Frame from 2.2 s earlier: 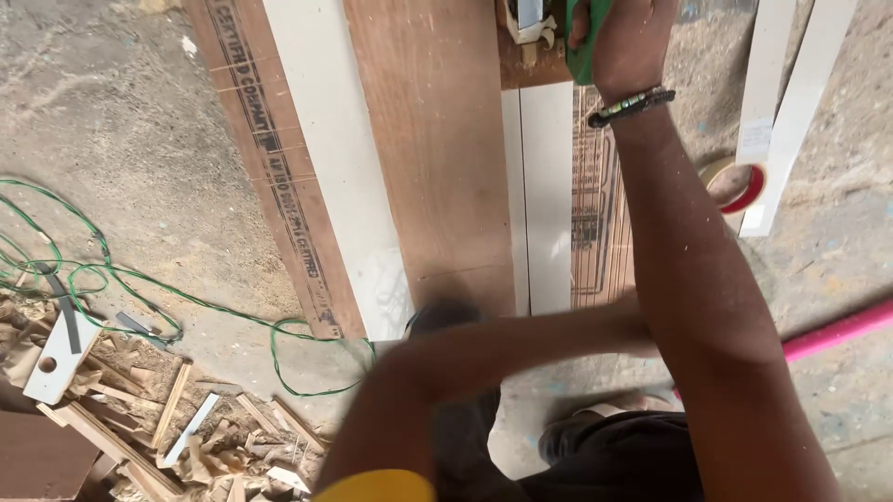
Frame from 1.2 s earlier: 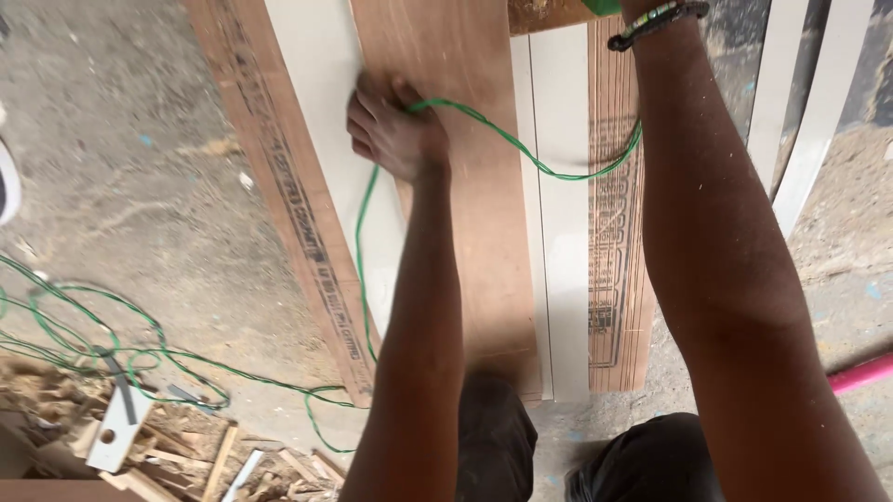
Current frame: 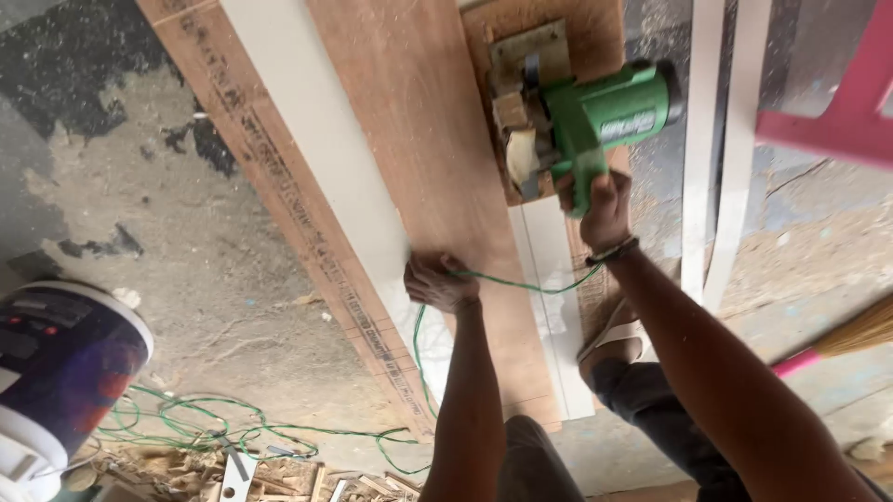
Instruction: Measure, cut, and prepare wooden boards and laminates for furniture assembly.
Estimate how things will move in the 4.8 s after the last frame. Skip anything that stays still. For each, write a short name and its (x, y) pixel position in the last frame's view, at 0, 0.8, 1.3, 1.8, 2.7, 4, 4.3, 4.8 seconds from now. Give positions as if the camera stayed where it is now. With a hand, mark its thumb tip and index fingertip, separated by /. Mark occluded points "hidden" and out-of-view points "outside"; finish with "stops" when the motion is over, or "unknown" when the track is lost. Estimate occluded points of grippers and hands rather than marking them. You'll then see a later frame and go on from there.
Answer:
green circular saw: (579, 112) (577, 119) (568, 126) (574, 74) outside outside outside outside
green power cord: (474, 276) (420, 328) (415, 335) (467, 229) (442, 154) (381, 10) outside outside
left hand: (443, 256)/(412, 255) (440, 261)/(408, 261) (449, 240)/(411, 237) (441, 201)/(390, 163) (434, 175)/(345, 62) (348, 14)/outside outside outside
right hand: (603, 179)/(564, 189) (603, 183)/(561, 192) (587, 173)/(553, 190) (584, 123)/(549, 147) outside outside outside outside

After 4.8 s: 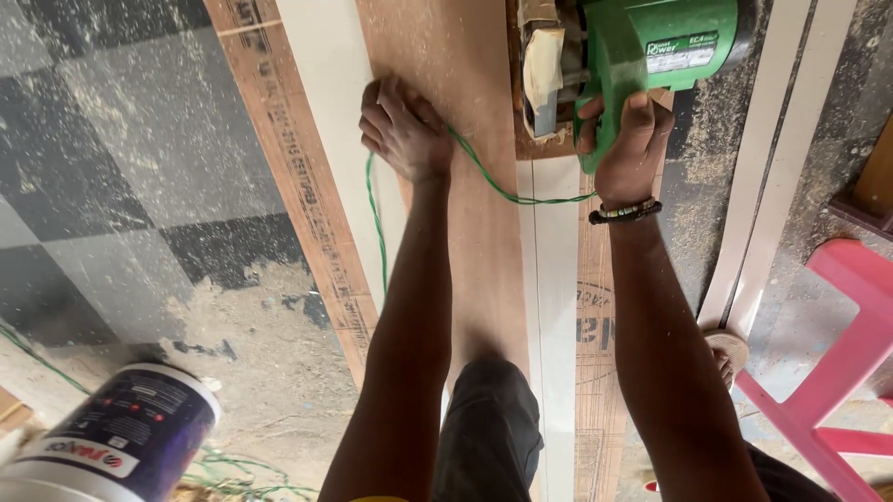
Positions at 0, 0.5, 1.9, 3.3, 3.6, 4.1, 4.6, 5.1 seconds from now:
green circular saw: (621, 56) outside outside outside outside outside outside outside
green power cord: (465, 146) (465, 131) (357, 170) outside outside outside outside outside
left hand: (413, 95)/(391, 74) (416, 74)/(393, 65) (418, 95)/(380, 67) outside outside outside outside outside
right hand: (651, 93)/(589, 119) outside/(590, 50) outside/(581, 26) outside outside outside outside unknown

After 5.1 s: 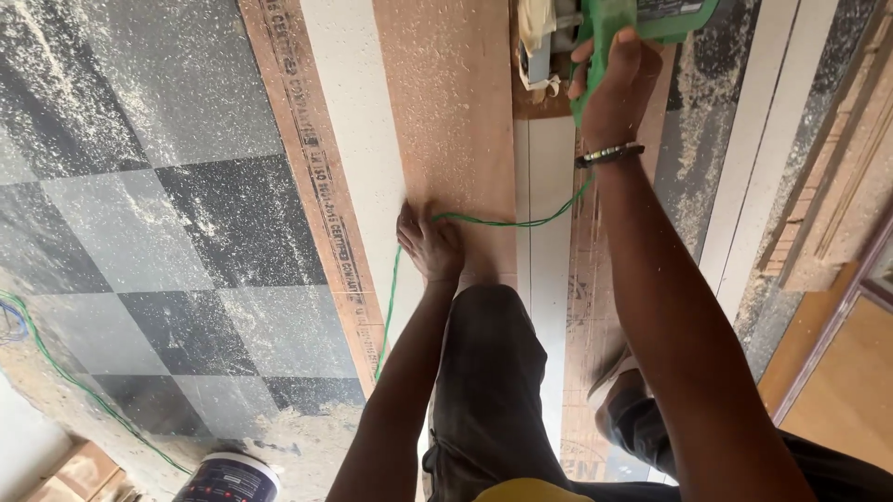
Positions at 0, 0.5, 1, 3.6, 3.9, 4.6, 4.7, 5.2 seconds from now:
green circular saw: (593, 31) outside outside hidden outside outside outside outside
green power cord: (458, 216) (447, 96) outside outside outside outside outside outside
left hand: (443, 220)/(427, 199) (382, 78)/(379, 73) outside outside outside outside outside outside
right hand: (638, 30)/(586, 56) outside outside unknown

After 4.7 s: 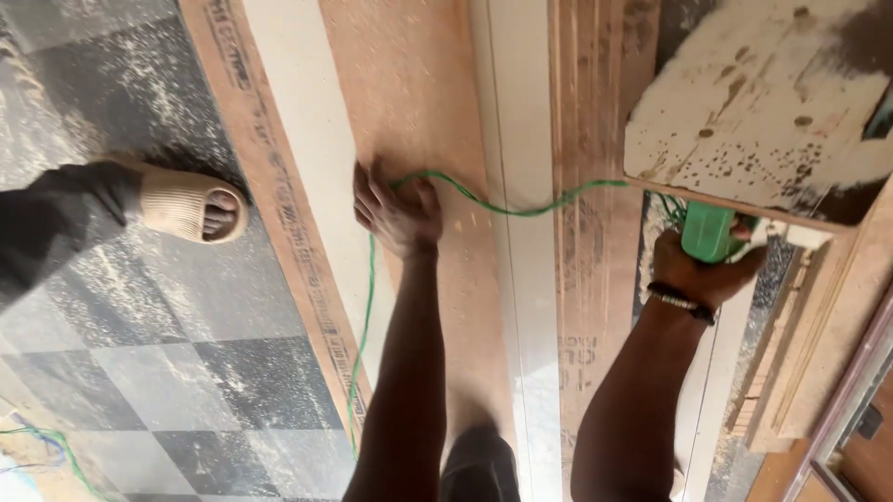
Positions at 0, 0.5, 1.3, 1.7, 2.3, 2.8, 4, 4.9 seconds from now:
green circular saw: (754, 132) (768, 231) (746, 355) (757, 362) (755, 351) (452, 497) (278, 472) (278, 472)
green power cord: (440, 177) (449, 177) (477, 384) (474, 385) outside outside outside outside
narrow white laminate strip: (530, 223) (530, 223) (530, 223) (530, 223) (530, 223) (530, 223) (530, 223) (590, 422)
left hand: (419, 177)/(372, 158) (415, 181)/(371, 166) (457, 395)/(420, 382) (458, 393)/(421, 380) outside (368, 487)/(345, 486) (368, 486)/(345, 487) (369, 500)/(350, 494)
right hand: (766, 249)/(749, 229) (754, 265)/(736, 258) (715, 405)/(694, 402) (711, 391)/(768, 396) (783, 385)/(776, 384) outside (363, 501)/(358, 475) (587, 472)/(599, 475)

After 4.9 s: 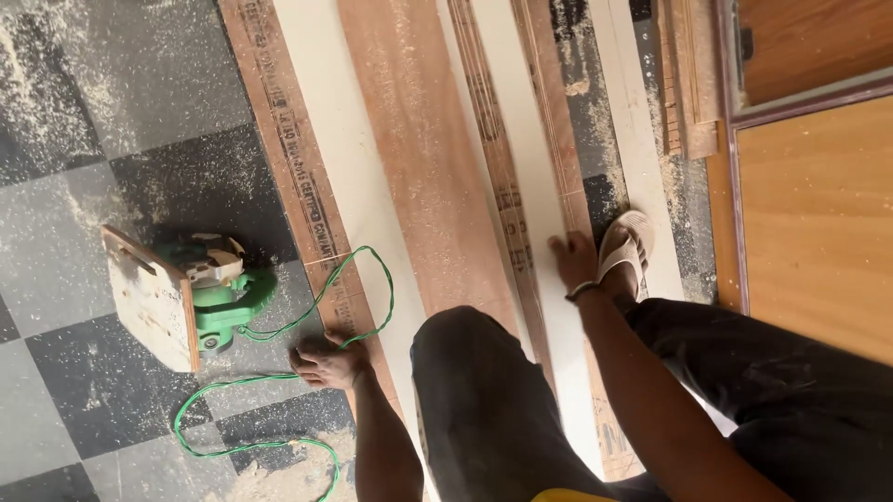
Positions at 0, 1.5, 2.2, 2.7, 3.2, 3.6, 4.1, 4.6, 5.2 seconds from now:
green power cord: (265, 376) (301, 410) outside stops
wide white laminate sheet: (356, 181) (356, 181) (356, 181) (356, 181) (356, 181) (356, 181) (356, 181) (356, 181) outside
narrow white laminate strip: (537, 195) (560, 293) stops
long plywood guide board: (430, 174) (430, 174) (430, 174) (430, 174) (430, 174) (430, 174) (430, 174) outside outside
left hand: (323, 329)/(299, 343) (438, 315)/(411, 314) outside outside outside outside outside outside outside
right hand: (547, 240)/(561, 249) (576, 330)/(573, 315) (696, 437)/(677, 414) outside outside outside outside outside outside

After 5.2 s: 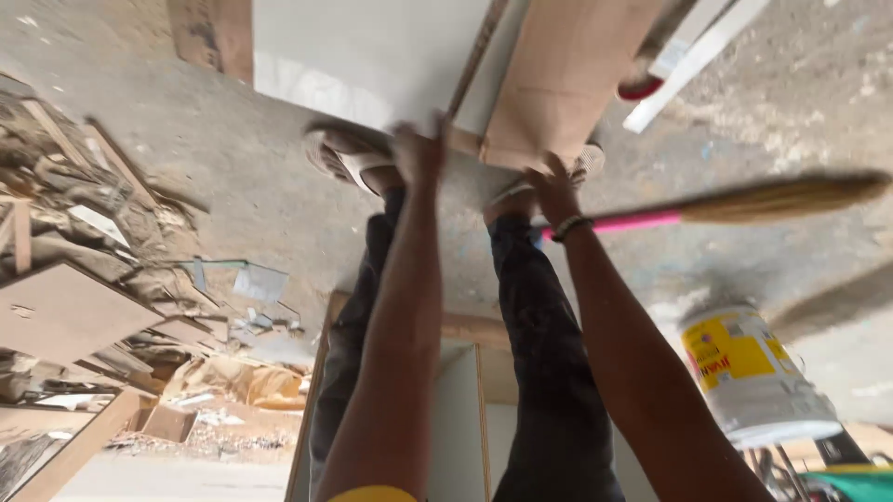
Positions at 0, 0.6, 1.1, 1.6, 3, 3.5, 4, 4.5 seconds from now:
wide white laminate sheet: (363, 56) (372, 25) outside outside hidden hidden outside outside
long plywood guide board: (572, 77) outside stops
left hand: (444, 117)/(409, 132) (355, 119)/(334, 124) (358, 162)/(347, 141) (239, 140)/(257, 128) outside unknown
right hand: (528, 172)/(537, 158) (485, 186)/(483, 173) (471, 173)/(482, 167) (466, 192)/(471, 203) outside outside outside outside

